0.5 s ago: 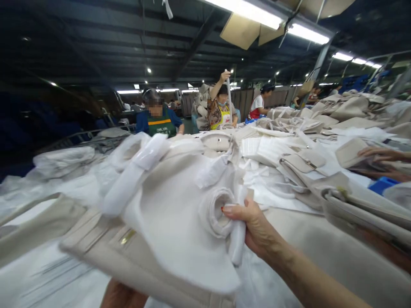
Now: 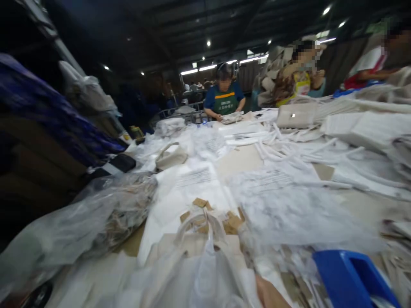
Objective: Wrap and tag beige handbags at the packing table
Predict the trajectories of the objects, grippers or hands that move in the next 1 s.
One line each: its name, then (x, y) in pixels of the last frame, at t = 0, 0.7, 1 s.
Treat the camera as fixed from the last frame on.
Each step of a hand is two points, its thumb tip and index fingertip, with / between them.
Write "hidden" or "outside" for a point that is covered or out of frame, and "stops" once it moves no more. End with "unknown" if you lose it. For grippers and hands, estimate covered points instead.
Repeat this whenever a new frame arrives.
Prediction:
beige handbag with wrapped, coiled straps: (199, 274) outside outside
right hand: outside/(221, 284) outside unknown

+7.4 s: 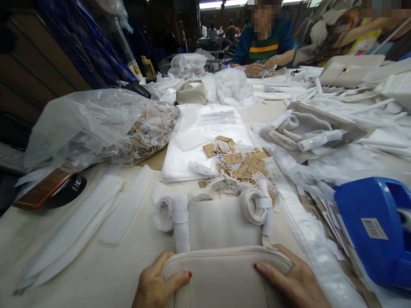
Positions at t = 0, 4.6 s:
left hand: (186, 270)/(182, 271) (190, 275)/(195, 268)
right hand: (260, 260)/(263, 267) (239, 277)/(242, 259)

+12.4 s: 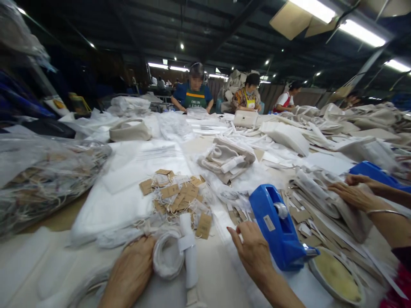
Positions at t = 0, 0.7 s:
long translucent plastic strip: (230, 252) (228, 243)
right hand: (231, 231)/(235, 237) (230, 254)/(236, 254)

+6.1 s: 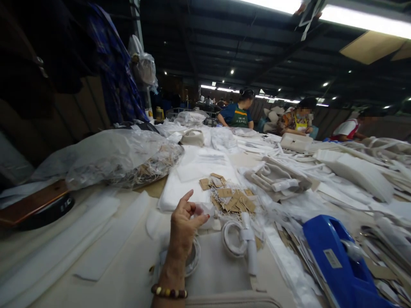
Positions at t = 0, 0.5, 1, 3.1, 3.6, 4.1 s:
beige handbag with wrapped, coiled straps: (215, 287) (215, 287) hidden outside stops
long translucent plastic strip: (204, 214) (210, 215) (213, 223) outside outside outside
left hand: (208, 213)/(193, 191) (211, 215)/(206, 201) (212, 217)/(210, 206) outside outside outside

